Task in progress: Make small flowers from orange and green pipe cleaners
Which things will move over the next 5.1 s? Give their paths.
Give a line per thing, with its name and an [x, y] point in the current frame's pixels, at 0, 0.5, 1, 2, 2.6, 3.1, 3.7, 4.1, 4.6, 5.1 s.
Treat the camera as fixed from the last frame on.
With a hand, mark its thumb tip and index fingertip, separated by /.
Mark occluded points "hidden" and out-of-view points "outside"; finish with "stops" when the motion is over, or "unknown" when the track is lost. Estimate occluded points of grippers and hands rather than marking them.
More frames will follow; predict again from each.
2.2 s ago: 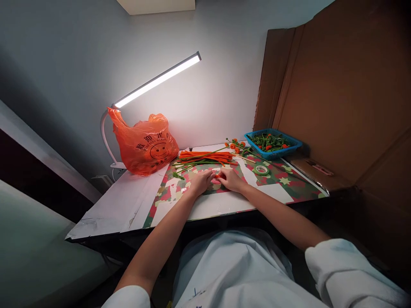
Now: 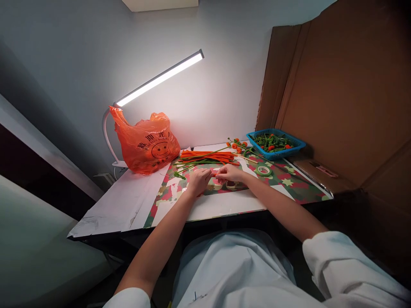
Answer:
orange pipe cleaner piece: [215, 175] [214, 172] [218, 174] [214, 172] [217, 173] [216, 174] [217, 175] [220, 177] [223, 183] [224, 185]
right hand: [214, 178]/[219, 182] [213, 176]/[220, 179] [216, 169]/[222, 176] [215, 173]/[217, 176] [217, 168]/[220, 176] [216, 174]/[222, 179] [217, 181]/[222, 179] [218, 174]/[221, 180] [222, 182]/[222, 184] [223, 185]/[224, 185]

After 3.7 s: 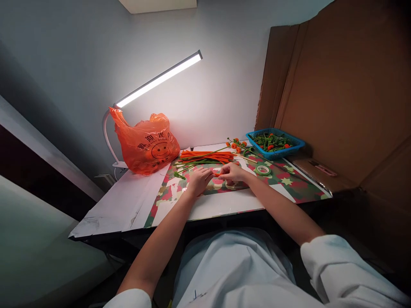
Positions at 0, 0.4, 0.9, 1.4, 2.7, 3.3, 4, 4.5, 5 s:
orange pipe cleaner piece: [216, 175] [220, 176] [223, 183] [223, 184] [221, 181] [220, 180] [215, 176] [213, 173] [213, 171]
right hand: [217, 180]/[222, 179] [217, 174]/[221, 179] [222, 181]/[222, 183] [223, 184]/[224, 184] [220, 179]/[223, 183] [219, 178]/[224, 183] [219, 177]/[220, 182] [216, 177]/[216, 175] [215, 173]/[216, 171]

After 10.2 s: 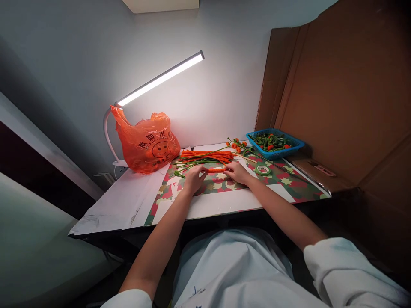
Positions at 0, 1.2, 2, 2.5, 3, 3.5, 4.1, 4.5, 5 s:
left hand: [207, 172]/[208, 172] [210, 177]/[215, 175] [207, 173]/[208, 172] [205, 172]/[207, 172] [209, 174]/[210, 175] [210, 178]/[213, 178] [211, 179]/[213, 179] stops
right hand: [224, 171]/[225, 173] [220, 174]/[222, 177] [227, 170]/[223, 171] [226, 169]/[228, 173] [221, 175]/[223, 175] [221, 176]/[218, 177] stops

